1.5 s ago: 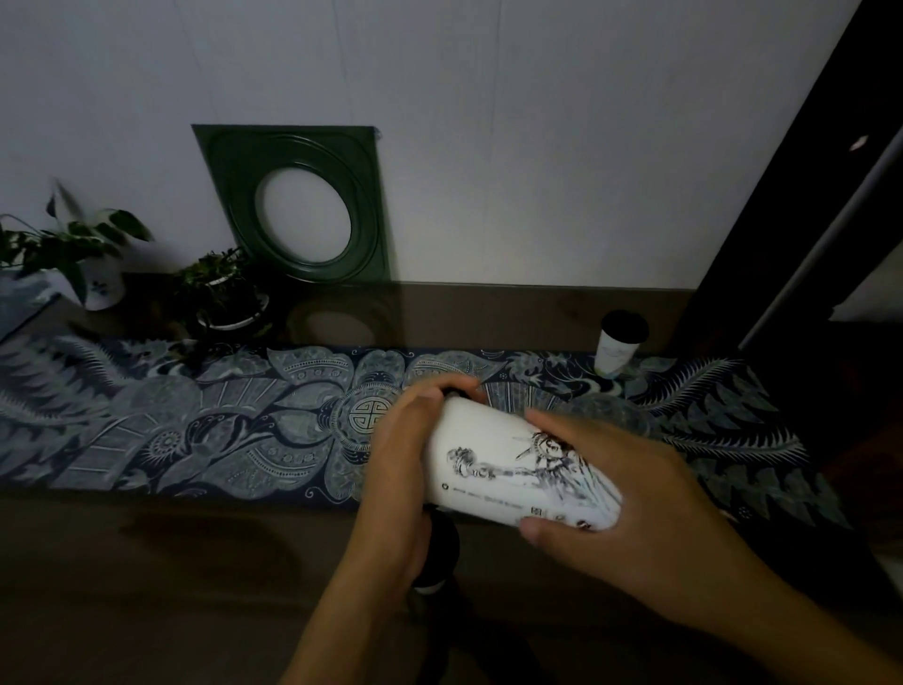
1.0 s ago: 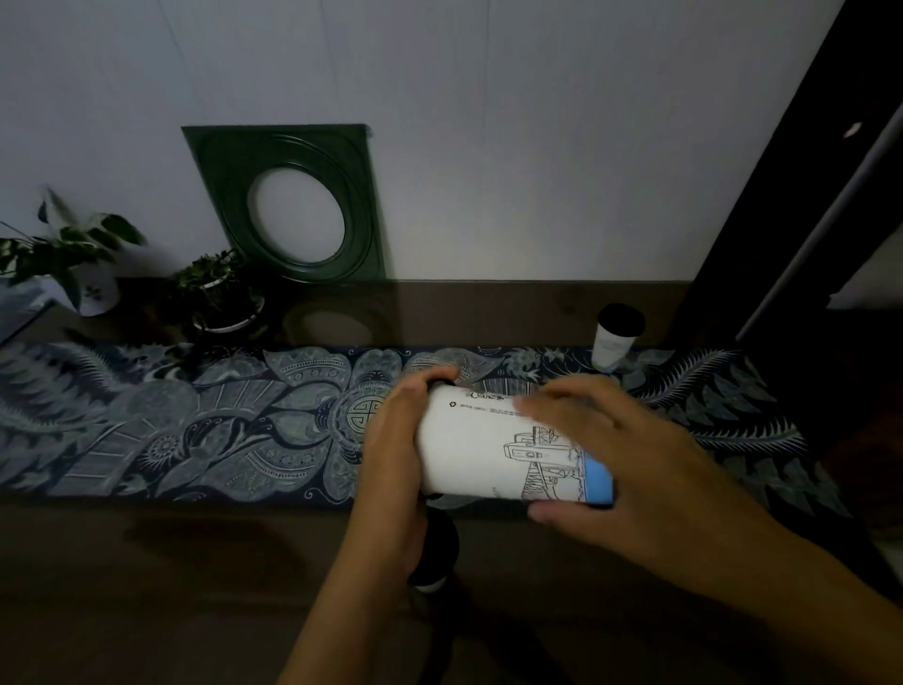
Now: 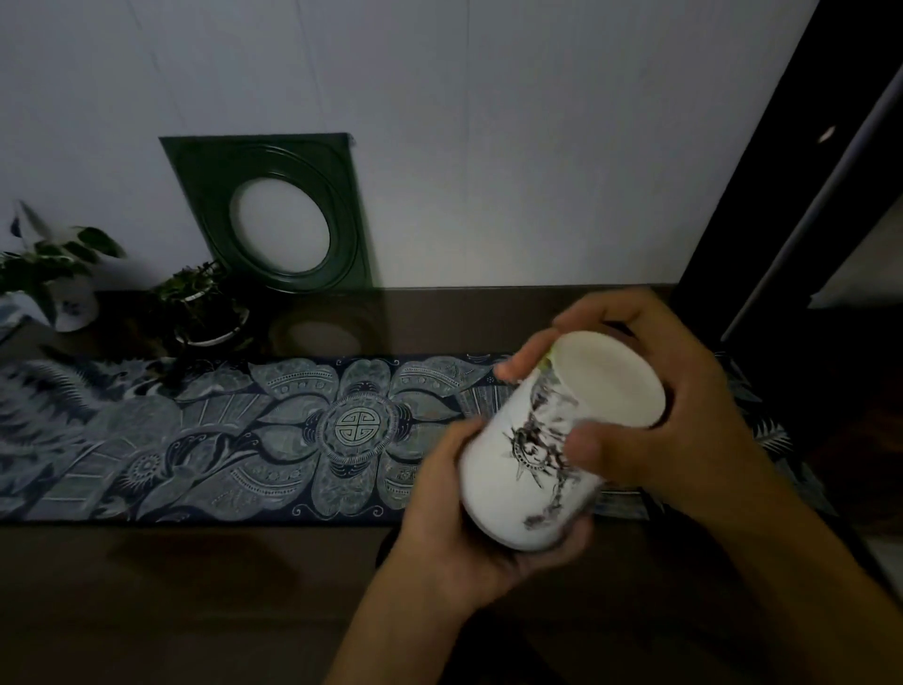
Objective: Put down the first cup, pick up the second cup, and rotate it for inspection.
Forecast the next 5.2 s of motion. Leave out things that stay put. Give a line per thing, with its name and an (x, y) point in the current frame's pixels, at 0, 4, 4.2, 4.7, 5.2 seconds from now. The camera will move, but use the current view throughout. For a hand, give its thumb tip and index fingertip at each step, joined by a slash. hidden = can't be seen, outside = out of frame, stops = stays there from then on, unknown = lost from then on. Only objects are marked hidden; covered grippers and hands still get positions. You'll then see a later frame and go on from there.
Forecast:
white printed paper cup with black lid: (553, 442) (548, 334) (542, 337) (555, 357) (567, 376)
left hand: (519, 430)/(569, 444) (462, 356)/(510, 347) (465, 362)/(478, 342) unknown
right hand: (554, 431)/(550, 327) (548, 313)/(559, 266) (554, 310)/(572, 273) unknown

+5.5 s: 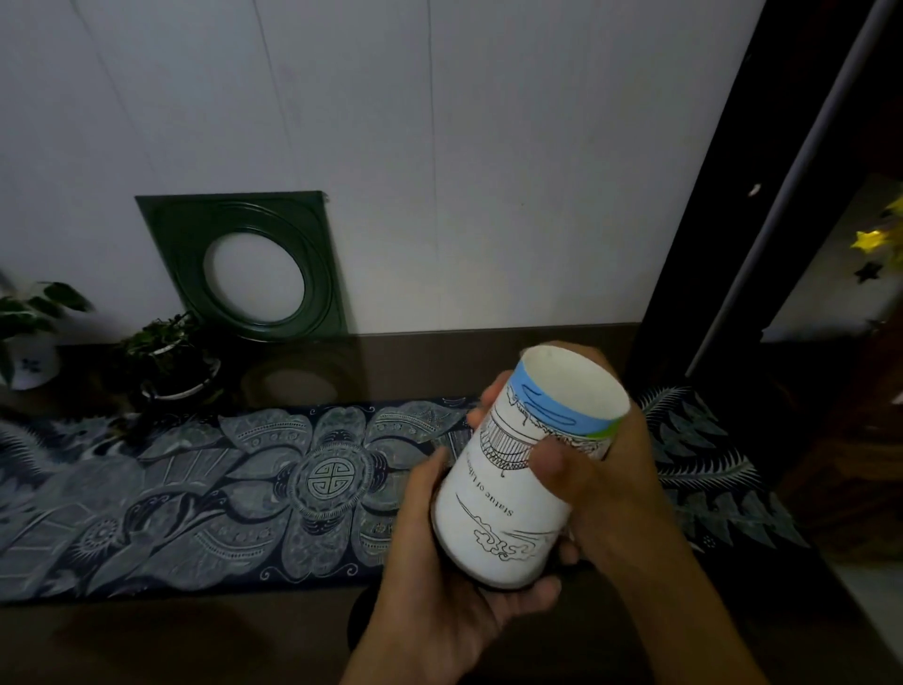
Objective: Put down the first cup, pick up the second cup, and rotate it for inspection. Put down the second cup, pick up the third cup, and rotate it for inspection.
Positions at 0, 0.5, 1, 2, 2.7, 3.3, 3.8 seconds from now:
white printed paper cup with black lid: (526, 466) (577, 454) (574, 529) (547, 591) (556, 585) stops
left hand: (447, 445)/(547, 474) (530, 473)/(508, 448) (529, 526)/(544, 519) (504, 589)/(506, 582) (574, 415)/(536, 368) (605, 368)/(589, 343) (590, 374)/(577, 359)
right hand: (528, 449)/(519, 365) (591, 418)/(618, 368) (594, 533)/(581, 492) (569, 566)/(558, 561) (612, 412)/(632, 361) (582, 397)/(594, 373) (569, 407)/(570, 380)

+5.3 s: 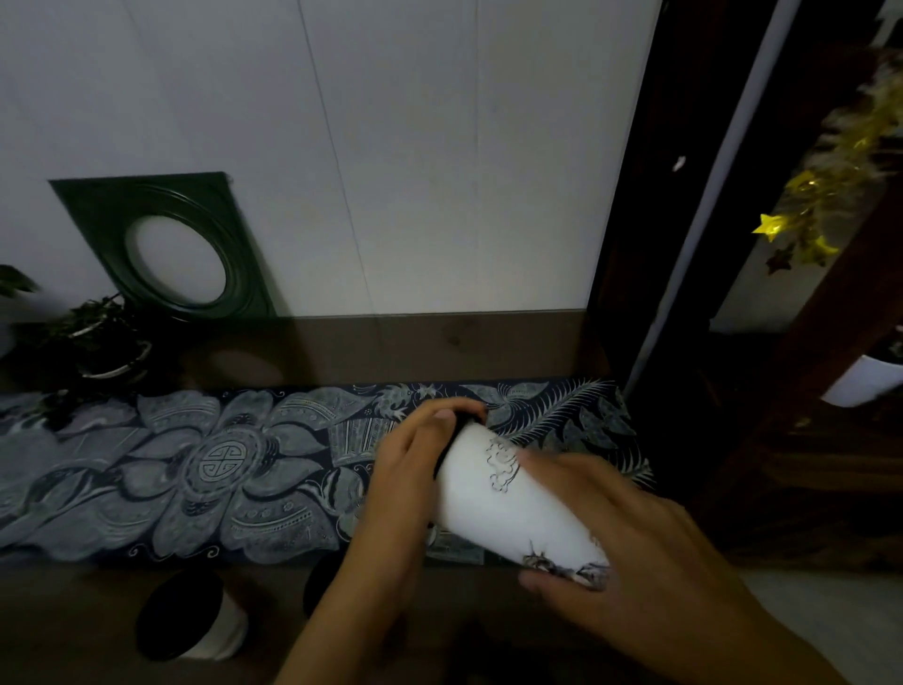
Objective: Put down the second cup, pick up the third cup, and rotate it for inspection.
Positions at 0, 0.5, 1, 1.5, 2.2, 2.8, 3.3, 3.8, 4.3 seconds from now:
white printed paper cup with black lid: (519, 506) (529, 514) (534, 515) (552, 510) (572, 506) (567, 487) (573, 485) (583, 490) (558, 439)
left hand: (455, 415)/(492, 413) (457, 425)/(496, 414) (462, 424)/(502, 421) (487, 422)/(521, 417) (493, 415)/(526, 401) (490, 412)/(519, 391) (498, 414)/(520, 389) (510, 410)/(524, 381) (491, 396)/(503, 369)
right hand: (523, 597)/(515, 456) (532, 624)/(520, 476) (550, 615)/(533, 470) (557, 610)/(545, 464) (625, 560)/(590, 444) (609, 476)/(593, 437) (624, 495)/(599, 441) (625, 513)/(611, 437) (619, 411)/(600, 412)

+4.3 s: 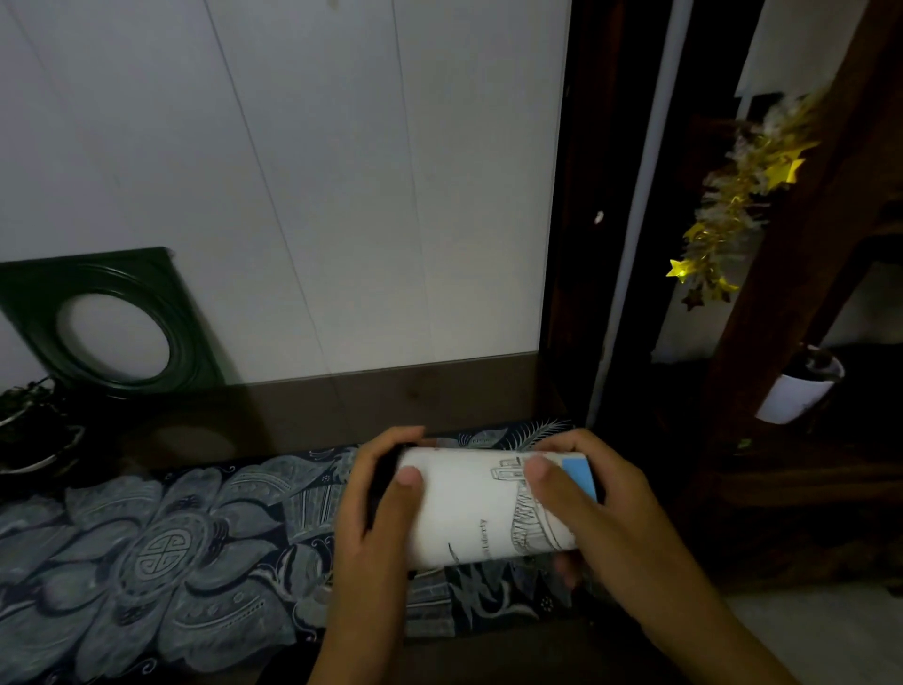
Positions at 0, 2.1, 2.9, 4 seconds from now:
white printed paper cup with black lid: (485, 506) (481, 477) (484, 483) (508, 517)
left hand: (418, 468)/(430, 438) (406, 454)/(459, 455) (417, 483)/(459, 475) (438, 512)/(501, 520)
right hand: (534, 474)/(523, 473) (490, 450)/(461, 359) (470, 479)/(487, 407) (515, 502)/(497, 436)

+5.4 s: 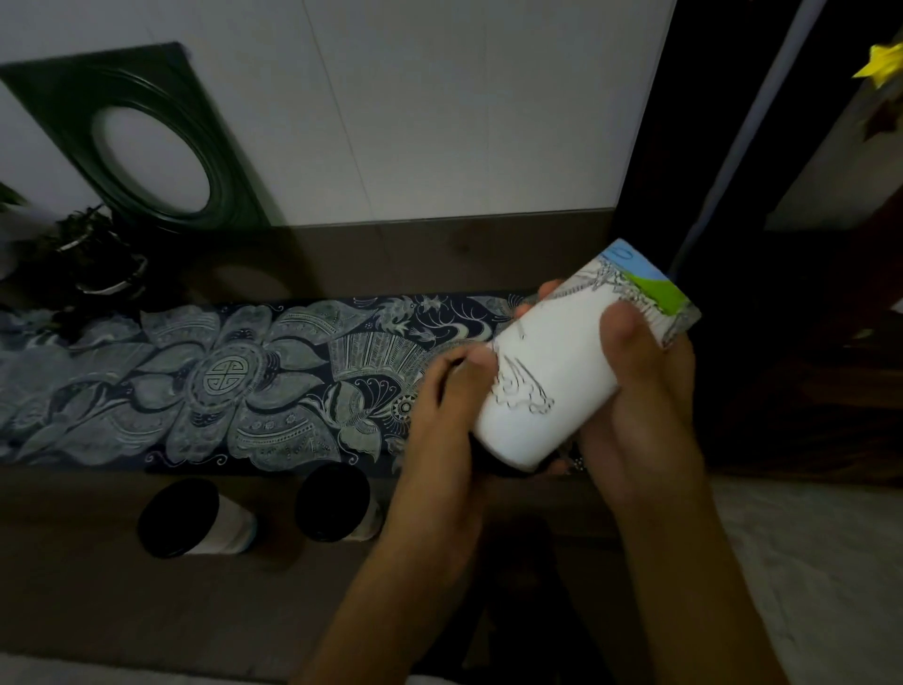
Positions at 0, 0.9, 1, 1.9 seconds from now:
white printed paper cup with black lid: (576, 359) (495, 462) (501, 470) (492, 498)
left hand: (508, 358)/(520, 345) (451, 441)/(481, 440) (453, 457)/(483, 453) (458, 489)/(471, 485)
right hand: (597, 312)/(584, 273) (525, 476)/(531, 430) (533, 473)/(524, 446) (526, 490)/(515, 483)

